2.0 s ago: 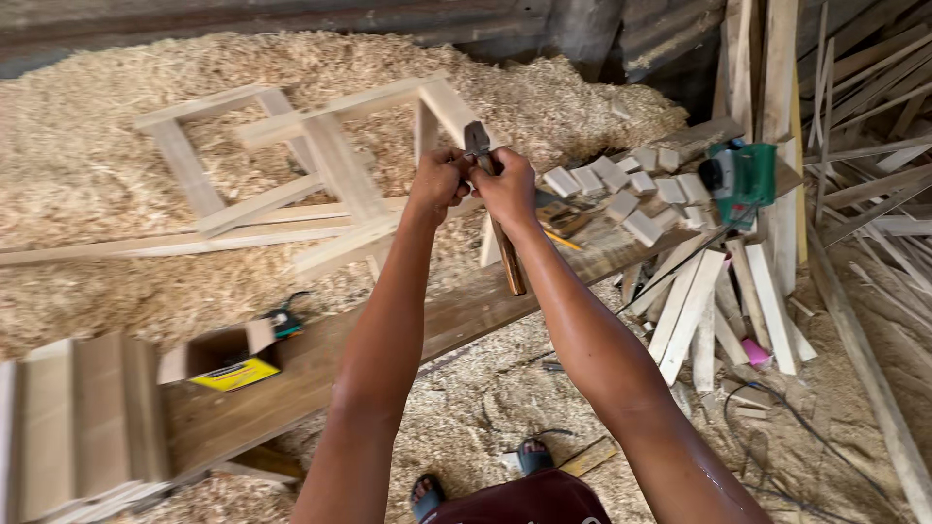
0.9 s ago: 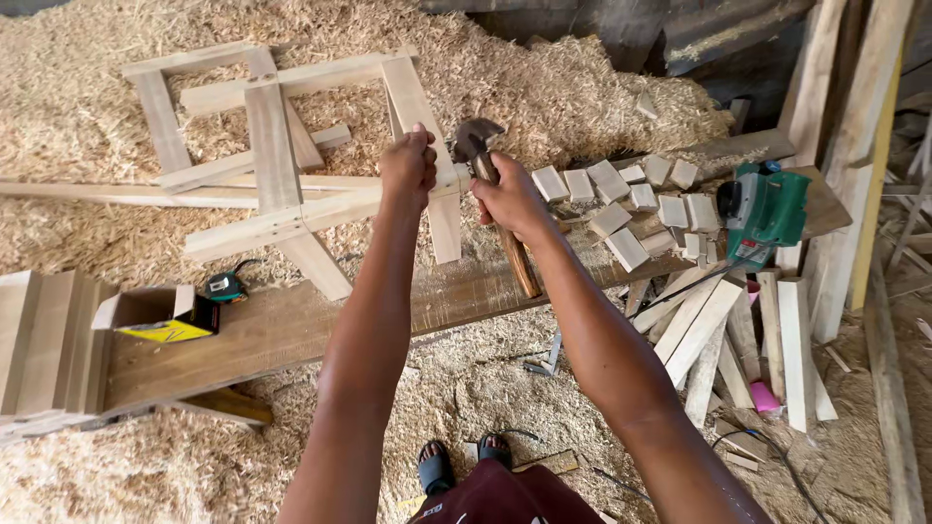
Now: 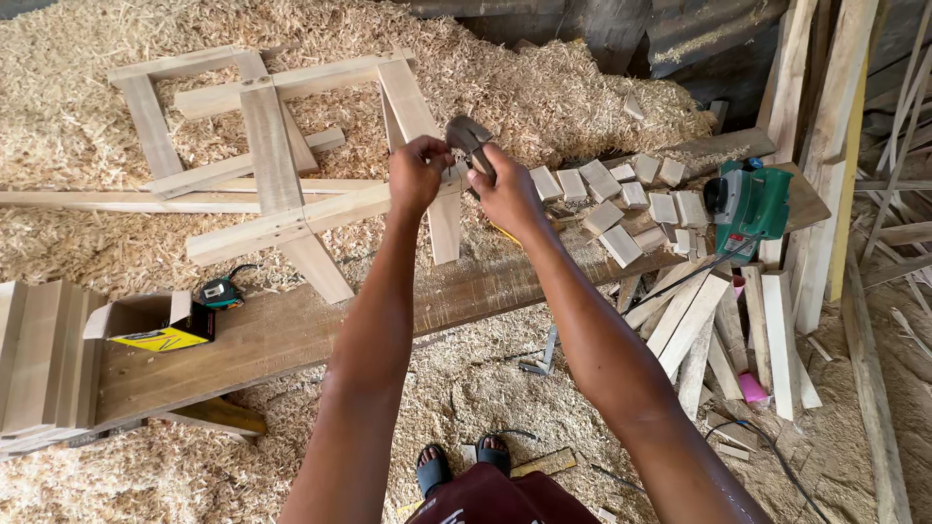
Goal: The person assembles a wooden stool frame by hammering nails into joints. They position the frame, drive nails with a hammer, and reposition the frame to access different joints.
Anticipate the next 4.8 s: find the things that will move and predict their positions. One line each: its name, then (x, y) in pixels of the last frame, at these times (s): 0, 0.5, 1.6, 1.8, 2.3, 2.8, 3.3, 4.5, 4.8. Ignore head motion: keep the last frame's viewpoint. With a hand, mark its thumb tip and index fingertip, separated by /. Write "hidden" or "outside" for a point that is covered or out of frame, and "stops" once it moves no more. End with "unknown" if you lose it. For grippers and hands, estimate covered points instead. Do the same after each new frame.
claw hammer with wooden handle: (485, 167) (495, 150) (499, 130) (511, 95) (536, 67) (564, 59) (561, 50) (480, 158) (482, 158)
left hand: (448, 156)/(447, 148) (449, 166)/(447, 157) (452, 166)/(451, 159) (453, 165)/(453, 158) (453, 166)/(452, 160) (454, 172)/(452, 163) (450, 175)/(450, 166) (428, 159)/(439, 142) (443, 181)/(443, 159)
right hand: (470, 172)/(477, 164) (481, 159)/(491, 111) (491, 135)/(494, 89) (490, 117)/(500, 71) (513, 72)/(528, 26) (544, 66)/(552, 28) (536, 59)/(546, 11) (477, 169)/(482, 126) (477, 170)/(482, 126)

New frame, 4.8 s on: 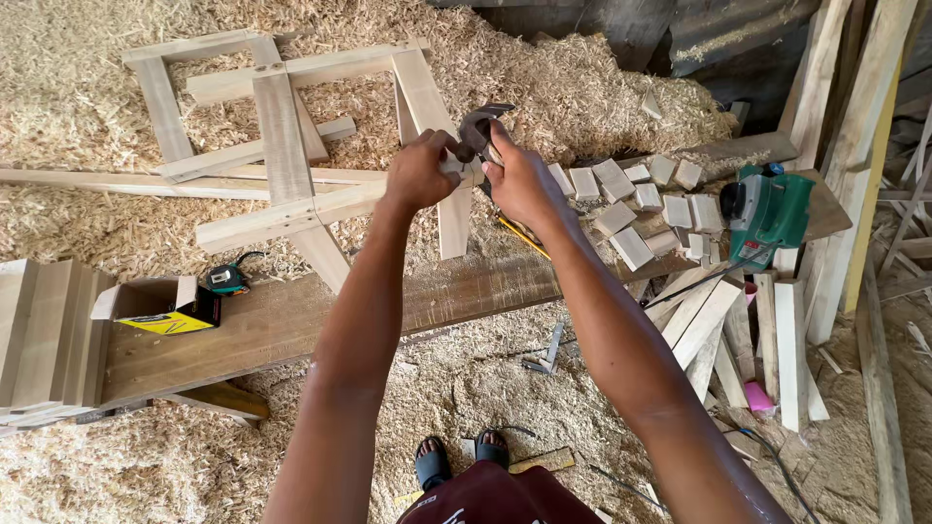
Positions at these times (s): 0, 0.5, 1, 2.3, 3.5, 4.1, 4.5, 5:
claw hammer with wooden handle: (494, 154) (638, 28) (516, 185) (487, 208) (511, 221) (514, 234) stops
left hand: (453, 176)/(454, 153) (460, 209)/(451, 136) (457, 179)/(445, 152) (456, 189)/(451, 182) (455, 186)/(449, 179) stops
right hand: (487, 166)/(494, 121) (613, 14)/outside (492, 173)/(499, 159) (465, 190)/(479, 169) (498, 192)/(497, 192) (500, 204)/(501, 204) (506, 199)/(504, 201) (496, 211)/(498, 210)

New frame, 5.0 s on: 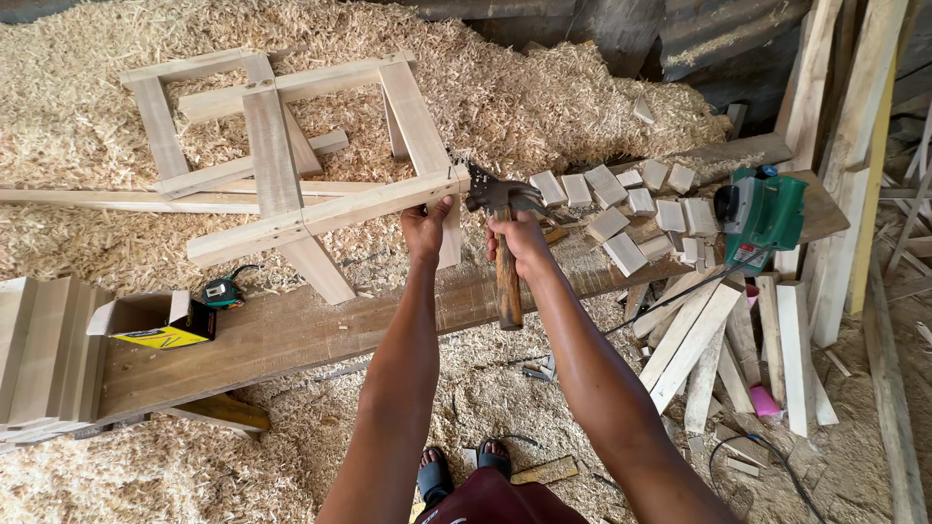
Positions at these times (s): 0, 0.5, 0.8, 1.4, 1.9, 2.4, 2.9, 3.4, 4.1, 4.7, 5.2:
claw hammer with wooden handle: (504, 247) (522, 198) (501, 186) (524, 215) (521, 216) (519, 211) (559, 61) (482, 157) (512, 131) (515, 112) (490, 183)
left hand: (452, 192)/(442, 184) (457, 196)/(443, 186) (458, 195)/(446, 185) (460, 194)/(447, 186) (457, 194)/(444, 186) (456, 193)/(445, 187) (460, 193)/(448, 183) (460, 180)/(448, 171) (450, 239)/(444, 237) (432, 169)/(443, 170) (422, 143)/(426, 131)
right hand: (489, 219)/(492, 218) (505, 207)/(510, 162) (489, 199)/(499, 145) (524, 198)/(520, 181) (520, 198)/(515, 181) (514, 197)/(509, 181) (568, 56)/outside (492, 171)/(483, 116) (509, 152)/(524, 96) (505, 138)/(528, 84) (489, 205)/(499, 156)

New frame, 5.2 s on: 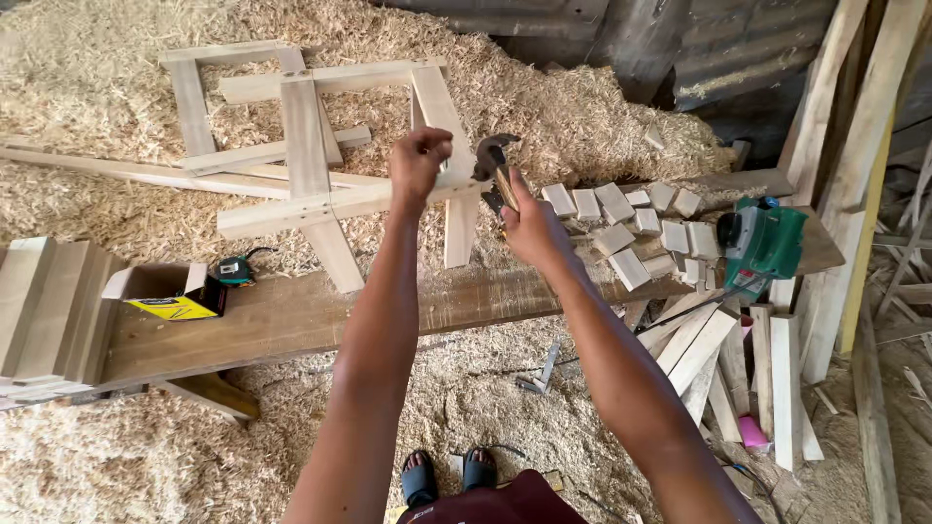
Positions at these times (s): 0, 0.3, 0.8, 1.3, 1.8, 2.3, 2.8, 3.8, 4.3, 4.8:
claw hammer with wooden handle: (505, 189) (500, 182) (496, 142) (509, 94) (518, 83) (533, 57) (541, 52) (493, 175) (497, 137) (492, 154)
small metal nail: (444, 163) (460, 171) stops
left hand: (443, 145)/(447, 135) (459, 166)/(459, 159) (458, 168)/(456, 160) (460, 168)/(460, 161) (463, 168)/(461, 162) (440, 165)/(451, 147) (433, 161)/(437, 130) (453, 219)/(450, 213) (465, 188)/(457, 177) (460, 190)/(455, 184)
right hand: (503, 211)/(516, 164) (498, 206)/(511, 161) (496, 172)/(503, 118) (502, 123)/(525, 49) (504, 130)/(523, 57) (516, 94)/(542, 14) (526, 105)/(563, 45) (499, 204)/(499, 156) (497, 162)/(502, 96) (499, 173)/(492, 118)

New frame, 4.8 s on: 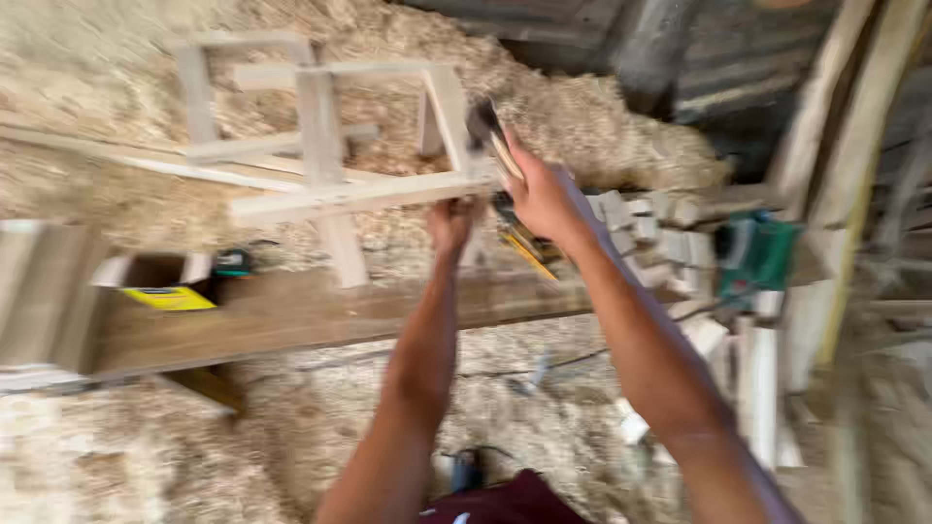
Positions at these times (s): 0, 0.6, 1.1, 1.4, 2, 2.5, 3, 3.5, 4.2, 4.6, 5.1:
claw hammer with wooden handle: (504, 157) (544, 68) (557, 81) (486, 181) (503, 154) (512, 150) (523, 148) (516, 184) (514, 180) (505, 180) (516, 190)
left hand: (465, 192)/(460, 185) (469, 193)/(464, 188) (468, 194)/(462, 187) (472, 196)/(464, 184) (466, 195)/(458, 182) (476, 190)/(465, 182) (474, 186)/(464, 183) (492, 201)/(464, 196) (495, 193)/(462, 189) stops
right hand: (510, 176)/(506, 121) (521, 121)/(552, 56) (549, 127)/(576, 66) (495, 203)/(494, 151) (509, 167)/(514, 112) (511, 168)/(517, 113) (517, 181)/(532, 128) (518, 211)/(524, 164) (512, 190)/(522, 138) (509, 203)/(507, 153) (513, 206)/(523, 175)

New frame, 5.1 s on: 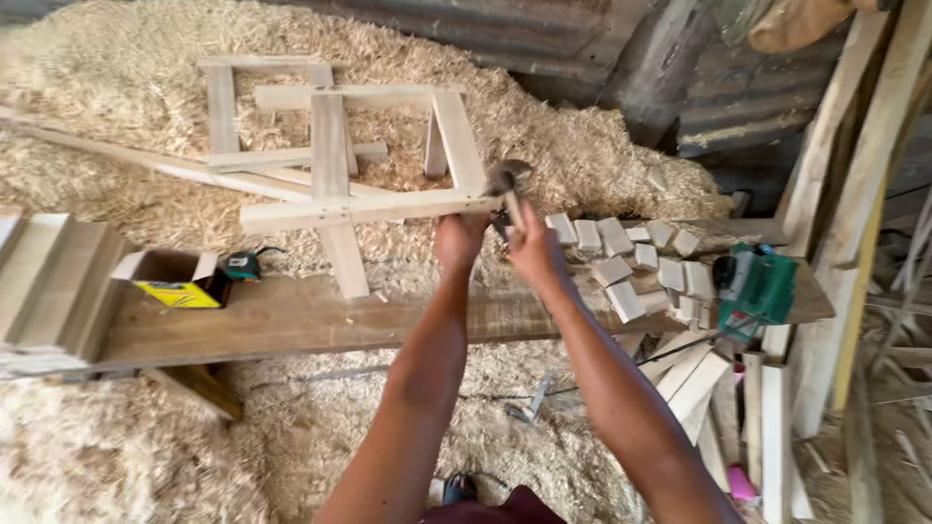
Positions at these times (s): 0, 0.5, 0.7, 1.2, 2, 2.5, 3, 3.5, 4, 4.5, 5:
claw hammer with wooden handle: (513, 208) (507, 249) (506, 271) (500, 303) (499, 330) stops
left hand: (496, 209)/(463, 200) (496, 252)/(484, 258) (491, 275)/(486, 280) (485, 298)/(482, 299) (482, 264)/(472, 278) (440, 155)/(437, 157) (382, 132)/(372, 132) (361, 126)/(347, 101) (353, 138)/(309, 129) (360, 143)/(319, 134) (358, 113)/(322, 115)
right hand: (513, 226)/(524, 196) (497, 259)/(506, 243) (497, 278)/(503, 259) (489, 296)/(497, 289) (470, 264)/(465, 269) (440, 156)/(442, 155) (383, 127)/(391, 127) (405, 122)/(410, 96) (439, 135)/(456, 107) (440, 132)/(471, 117) (453, 108)/(484, 83)

